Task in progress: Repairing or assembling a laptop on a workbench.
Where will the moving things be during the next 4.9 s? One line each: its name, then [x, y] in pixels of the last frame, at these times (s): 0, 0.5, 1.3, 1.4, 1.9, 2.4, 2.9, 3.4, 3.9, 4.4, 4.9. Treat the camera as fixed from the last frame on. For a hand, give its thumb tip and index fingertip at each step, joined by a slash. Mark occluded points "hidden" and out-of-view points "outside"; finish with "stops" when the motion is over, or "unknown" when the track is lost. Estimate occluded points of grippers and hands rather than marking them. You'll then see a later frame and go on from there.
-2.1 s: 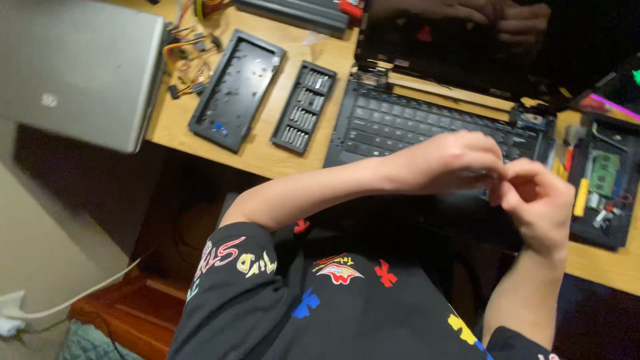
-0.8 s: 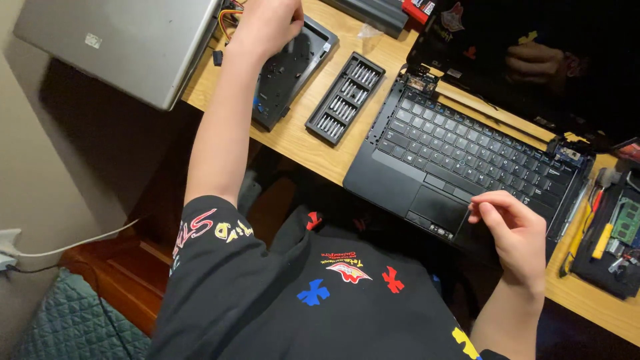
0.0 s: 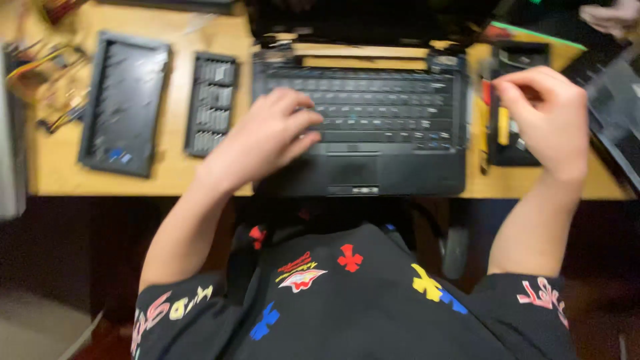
silver precision screwdriver: [471, 112] [471, 112] [471, 112] [471, 112] [481, 93] [481, 106] [397, 37] [323, 18] [324, 18] [313, 26] [309, 28]
left hand: [316, 142]/[315, 122] [427, 127]/[440, 82] [424, 121]/[435, 77] [424, 121]/[434, 77] [422, 120]/[433, 80] [432, 131]/[432, 123] [335, 102]/[317, 62] [329, 103]/[306, 69] stops
right hand: [507, 89]/[504, 88] [465, 59]/[462, 43] [478, 52]/[481, 44] [490, 68]/[492, 61] [479, 101]/[491, 99] [481, 114]/[482, 100] [406, 37]/[405, 25] [324, 16]/[326, 6] [325, 19]/[326, 10] [306, 24]/[318, 13] [314, 20]/[315, 17]

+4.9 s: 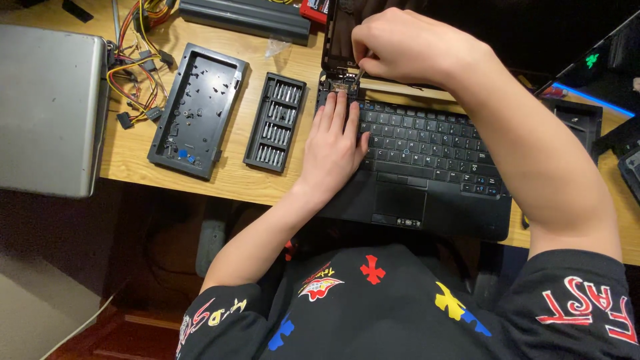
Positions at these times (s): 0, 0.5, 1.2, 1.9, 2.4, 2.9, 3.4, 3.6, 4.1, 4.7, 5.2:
silver precision screwdriver: [362, 68] [362, 67] [363, 70] [362, 69] [366, 63] [361, 72] [363, 73] [364, 71] [364, 65] [382, 66] [481, 128]
left hand: [364, 135]/[353, 102] [365, 135]/[353, 102] [366, 135]/[353, 102] [364, 134]/[353, 101] [363, 133]/[352, 100] [363, 134]/[352, 102] [363, 135]/[352, 103] [364, 135]/[352, 103] [364, 135]/[353, 102] [362, 133]/[352, 102] [399, 153]/[415, 146]
right hand: [367, 61]/[368, 58] [367, 62]/[372, 58] [367, 64]/[374, 59] [362, 66]/[372, 58] [366, 63]/[359, 48] [350, 67]/[360, 49] [361, 68]/[357, 53] [356, 61]/[363, 51] [366, 62]/[361, 57] [384, 53]/[385, 46] [505, 108]/[500, 97]

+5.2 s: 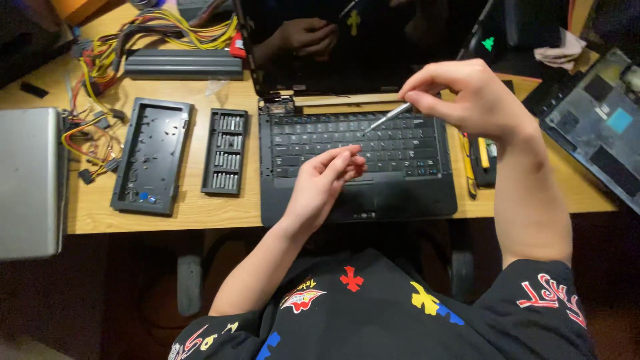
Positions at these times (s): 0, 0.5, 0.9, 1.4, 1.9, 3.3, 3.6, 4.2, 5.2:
silver precision screwdriver: [390, 116] [410, 145] [418, 146] [411, 168] [412, 166] [413, 163] [422, 159] [443, 103] [442, 102]
left hand: [343, 155]/[358, 148] [371, 162]/[382, 161] [365, 162]/[373, 164] [250, 141]/[252, 137] [154, 118]/[149, 113] [299, 143]/[294, 137] [355, 204]/[361, 179] [396, 220]/[397, 183] [393, 197]/[398, 170]
right hand: [410, 98]/[405, 91] [429, 133]/[424, 125] [439, 136]/[434, 130] [428, 162]/[424, 160] [428, 157]/[425, 158] [425, 156]/[421, 152] [438, 150]/[434, 150] [450, 100]/[457, 98] [449, 97]/[454, 96]

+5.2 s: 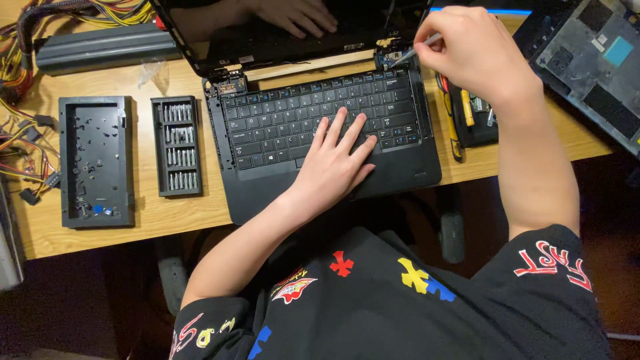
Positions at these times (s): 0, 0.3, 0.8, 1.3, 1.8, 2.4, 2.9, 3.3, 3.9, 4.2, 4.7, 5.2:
silver precision screwdriver: [413, 52] [412, 51] [371, 124] [367, 130] [366, 130] [357, 127] [357, 125] [355, 125] [353, 125] [354, 127] [359, 133] [360, 133]
left hand: [370, 169]/[373, 139] [370, 169]/[373, 137] [345, 148]/[343, 136] [340, 154]/[338, 148] [340, 154]/[338, 148] [333, 153]/[331, 145] [332, 153]/[330, 147] [332, 153]/[330, 145] [330, 151]/[328, 143] [330, 153]/[330, 146] stops
right hand: [420, 44]/[426, 43] [418, 45]/[424, 43] [386, 128]/[375, 112] outside outside outside outside outside outside outside outside outside

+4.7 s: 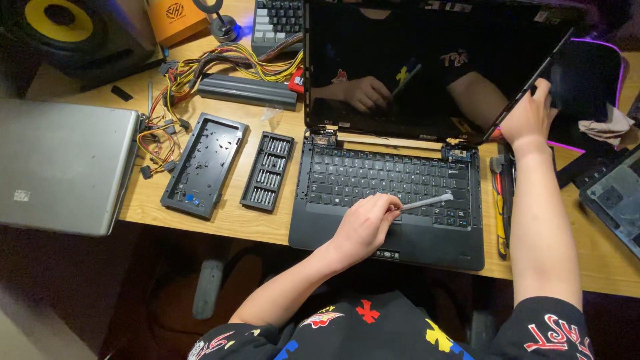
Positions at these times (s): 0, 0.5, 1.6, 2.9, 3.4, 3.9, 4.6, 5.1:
silver precision screwdriver: [425, 203] [426, 203] [427, 203] [430, 207] [430, 206] [430, 203] [428, 199] [436, 210]
right hand: [505, 107]/[521, 86] [499, 109]/[509, 95] [510, 108]/[533, 82] [512, 107]/[517, 94] [518, 109]/[527, 88] [513, 109]/[524, 92] [511, 100]/[531, 77] [560, 132]/[540, 146]

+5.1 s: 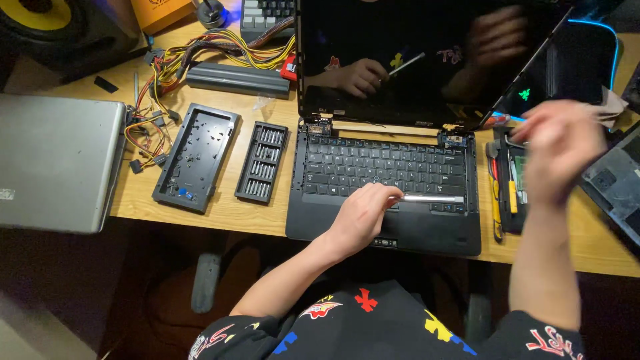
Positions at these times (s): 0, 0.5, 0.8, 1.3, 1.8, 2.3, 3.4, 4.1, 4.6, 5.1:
silver precision screwdriver: [431, 198] [420, 218] [421, 218] [418, 222] [417, 220] [417, 220] [417, 217] [414, 215] [438, 202] [453, 143]
left hand: [390, 204]/[397, 195] [393, 221]/[399, 209] [386, 216]/[394, 212] [387, 216]/[391, 210] [385, 216]/[391, 209] [384, 215]/[390, 210] [384, 212]/[389, 210] [384, 208]/[383, 207] [388, 203]/[384, 201] [409, 221]/[411, 184]
right hand: [556, 115]/[535, 130] [433, 229]/[431, 217] [427, 227]/[424, 214] [431, 220]/[416, 218] [430, 223]/[425, 212] [427, 227]/[423, 216] [435, 222]/[428, 219] [432, 223]/[424, 217] [457, 206]/[453, 198] [452, 145]/[455, 136]

